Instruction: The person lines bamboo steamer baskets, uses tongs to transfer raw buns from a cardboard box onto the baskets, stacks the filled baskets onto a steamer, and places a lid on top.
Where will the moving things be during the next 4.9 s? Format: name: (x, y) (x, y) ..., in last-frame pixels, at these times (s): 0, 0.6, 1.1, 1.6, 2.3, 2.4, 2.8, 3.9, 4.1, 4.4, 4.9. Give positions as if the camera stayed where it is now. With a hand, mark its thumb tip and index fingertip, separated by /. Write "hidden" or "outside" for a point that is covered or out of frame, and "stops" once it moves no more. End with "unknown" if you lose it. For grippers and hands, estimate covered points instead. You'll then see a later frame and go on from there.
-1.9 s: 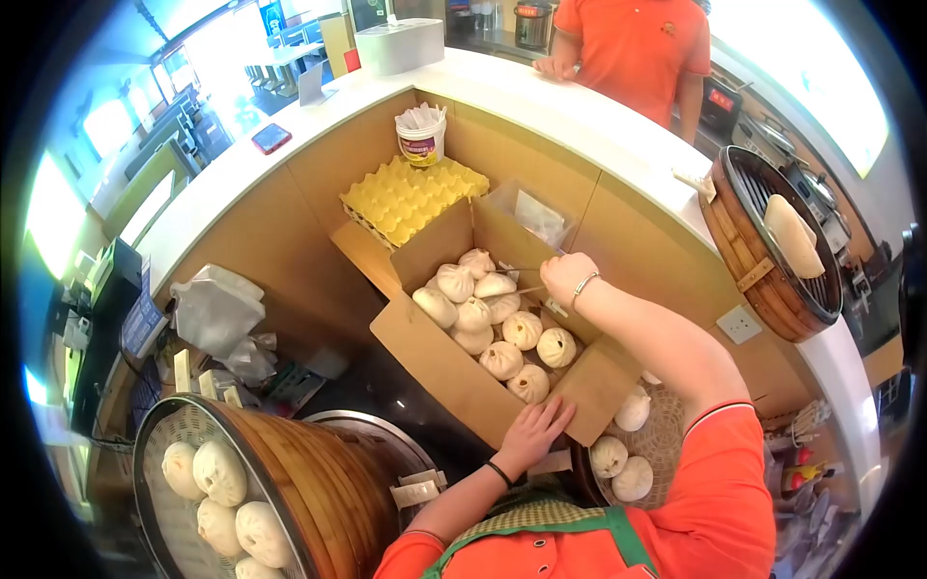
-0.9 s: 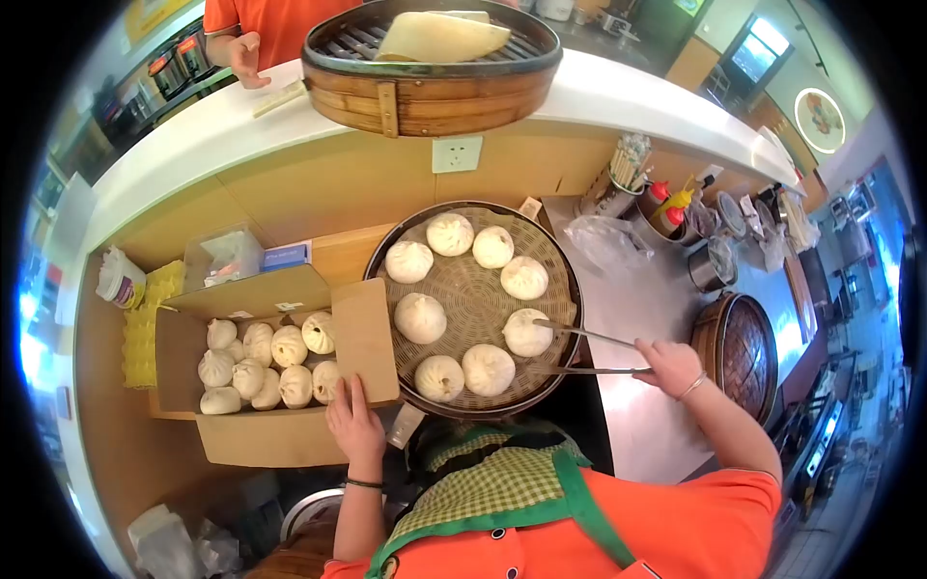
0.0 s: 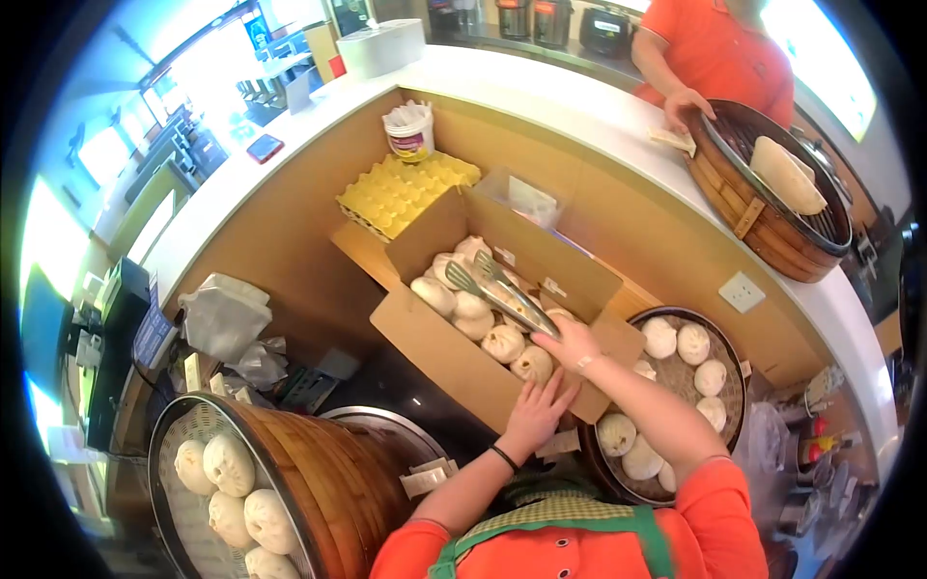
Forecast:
metal tongs: (505, 295) (511, 284) (714, 437) (729, 475) (685, 434) (691, 459) (675, 459) (724, 470) (678, 385) (484, 297) (476, 300)
white pleated bun: (450, 271) (469, 250) (679, 403) (687, 438) stops
white pleated bun: (616, 434) (616, 434) (616, 434) (616, 434) (616, 434) (616, 434) (619, 408) stops
right hand: (533, 336)/(550, 320) (531, 304)/(520, 319) (719, 489)/(707, 489) (728, 511)/(748, 493) (697, 476)/(708, 457) (702, 500)/(714, 475) (692, 494)/(708, 465) (733, 512)/(749, 489) (698, 450)/(713, 409) (515, 334)/(527, 309) (518, 326)/(526, 306)

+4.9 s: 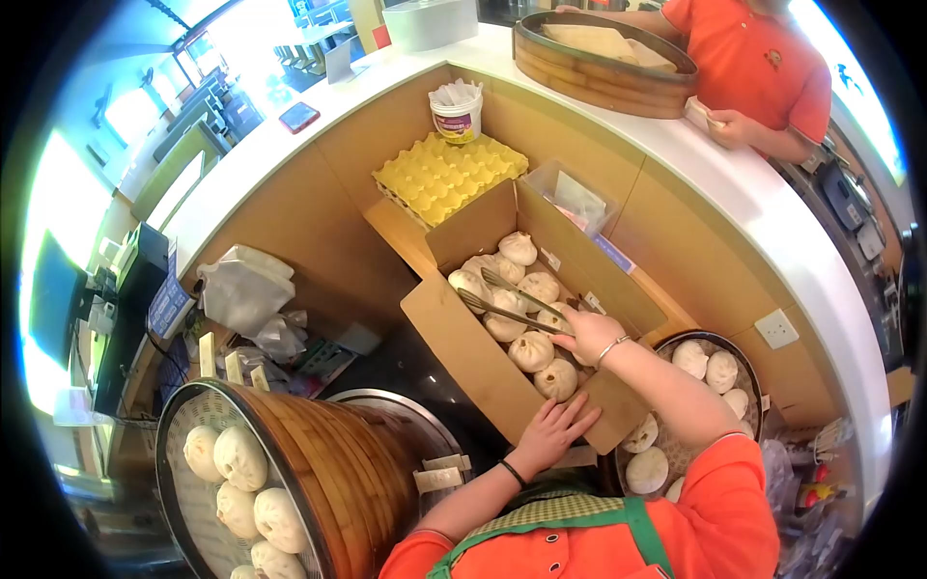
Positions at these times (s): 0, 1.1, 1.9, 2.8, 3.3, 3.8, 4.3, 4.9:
metal tongs: (516, 304) (734, 426) (738, 418) (639, 359) (701, 455) (614, 355) (580, 312) (579, 307)
white pleated bun: (468, 289) (705, 368) (701, 410) stops
white pleated bun: (505, 303) (505, 303) (505, 303) (576, 318) (678, 426) stops
right hand: (555, 338)/(566, 316) (738, 481)/(756, 453) (700, 470)/(710, 452) (651, 381)/(649, 399) (700, 493)/(718, 473) (642, 407)/(663, 368) (589, 336)/(613, 340) (589, 323)/(604, 343)

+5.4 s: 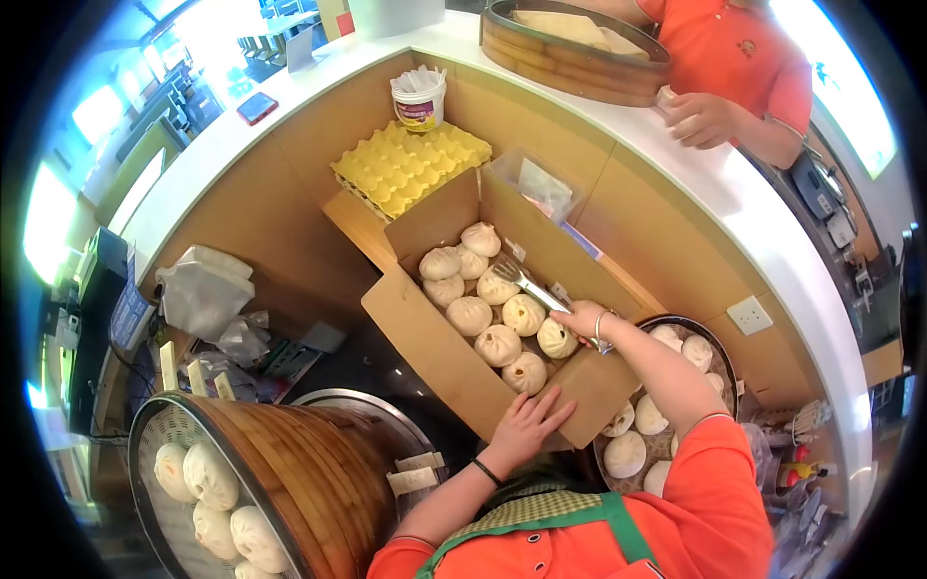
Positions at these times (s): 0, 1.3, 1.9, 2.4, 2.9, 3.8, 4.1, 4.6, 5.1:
metal tongs: (543, 295) (640, 348) (695, 449) (714, 454) (746, 399) (519, 269) (514, 251) (532, 252) (151, 493)
white pleated bun: (498, 285) (599, 297) (699, 449) (721, 448) (716, 467) stops
white pleated bun: (481, 240) (481, 240) (481, 240) (481, 240) (481, 240) (481, 240) (480, 238) (468, 214) (143, 476)
left hand: (543, 424)/(573, 402) (545, 422)/(571, 403) (541, 421)/(570, 398) (556, 430)/(582, 400) (578, 461)/(569, 434) (526, 447)/(546, 406) (526, 443)/(549, 403) (525, 445)/(545, 404) (477, 501)/(466, 471)
right hand: (549, 315)/(572, 332) (657, 365)/(638, 381) (714, 477)/(713, 481) (730, 483)/(733, 473) (721, 431)/(728, 420) (532, 295)/(553, 271) (526, 278)/(545, 256) (560, 282)/(570, 299) (182, 487)/(160, 464)

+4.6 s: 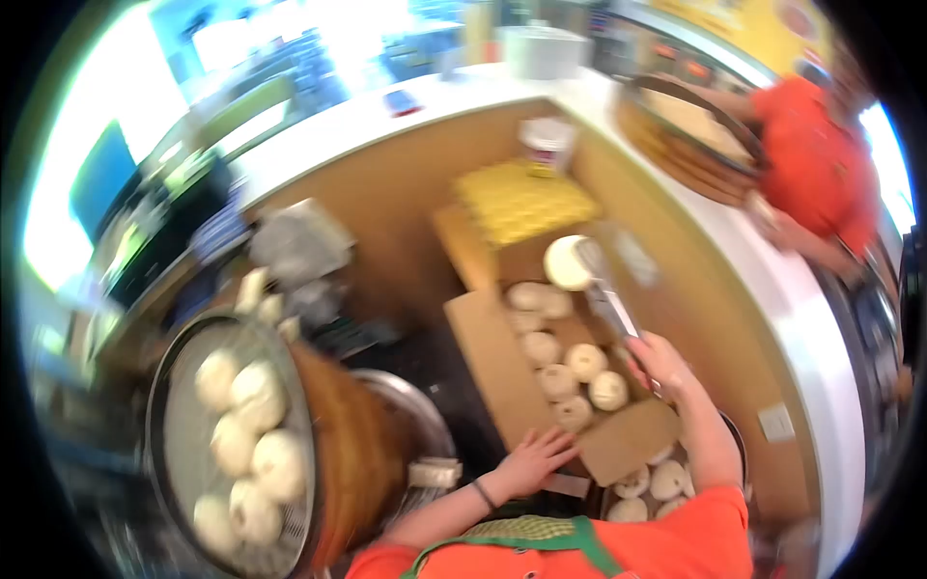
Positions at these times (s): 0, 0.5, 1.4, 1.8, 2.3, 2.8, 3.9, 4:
metal tongs: (614, 310) (187, 383) (695, 503) (663, 508) (694, 506) (667, 397) hidden hidden
white pleated bun: (571, 262) (177, 369) hidden hidden hidden (183, 386) stops
left hand: (546, 477)/(579, 446) (486, 511)/(491, 479) (599, 493)/(621, 463) (582, 481)/(603, 447) (574, 465)/(596, 442) (548, 557)/(557, 540) unknown
right hand: (629, 342)/(632, 359) (225, 391)/(215, 362) (679, 548)/(704, 532) (649, 549)/(678, 534) (677, 543)/(702, 534) (667, 463)/(695, 431) unknown

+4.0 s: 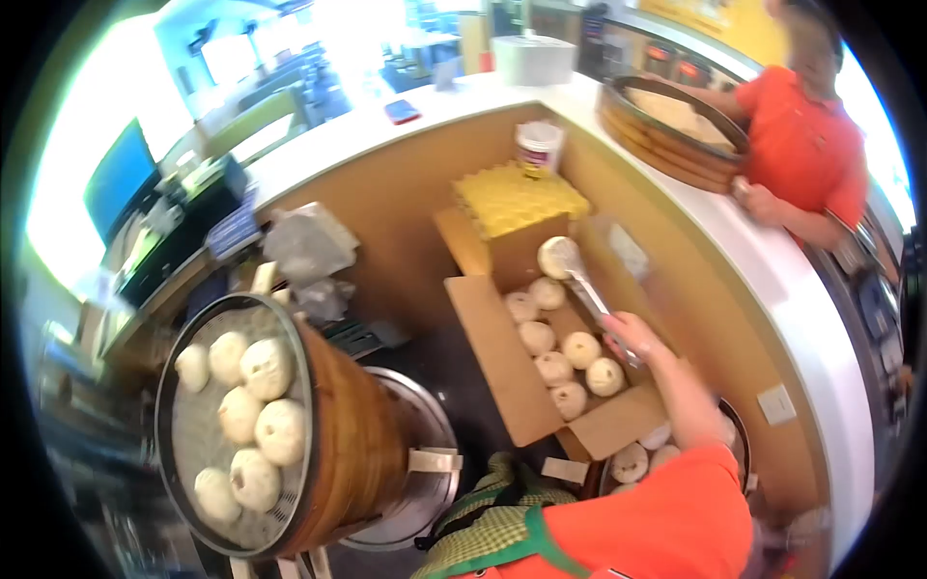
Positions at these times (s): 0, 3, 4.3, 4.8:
white pleated bun: (546, 292) (551, 272) (179, 455) (179, 455)

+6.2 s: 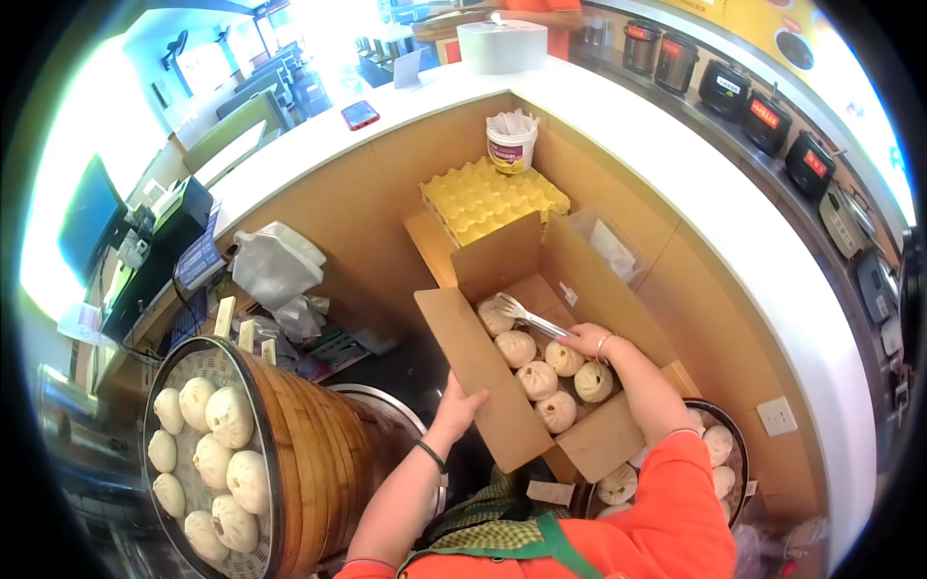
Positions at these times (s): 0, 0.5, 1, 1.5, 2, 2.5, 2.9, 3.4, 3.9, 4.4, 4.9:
metal tongs: (537, 321) (520, 310) (321, 348) (174, 467) (175, 515) (211, 493) (219, 523) (233, 506) (196, 458) (220, 420) (183, 414)
open cardboard box: (539, 345) (531, 334) (469, 452) stops
white pleated bun: (495, 314) (489, 293) (252, 324) (171, 474) (177, 523) (181, 519) (176, 519) (196, 546) (186, 545) (176, 544) hidden
white pleated bun: (206, 534) (206, 534) (206, 534) (206, 534) (206, 534) (206, 534) (207, 556) outside stops
left hand: (487, 392)/(468, 359) (473, 380)/(458, 350) (473, 425)/(431, 389) outside outside (185, 545)/(165, 505) (221, 562)/(205, 528) (197, 544)/(189, 517) (195, 545)/(177, 511) (207, 487)/(191, 453) (181, 511)/(163, 473)
right hand: (556, 341)/(567, 344) (532, 329)/(543, 326) (371, 388)/(380, 391) (191, 469)/(222, 458) (187, 513)/(206, 483) (243, 523)/(224, 463) (249, 534)/(223, 486) (266, 527)/(234, 470) (246, 502)/(210, 437) (258, 440)/(249, 379) (206, 419)/(211, 380)

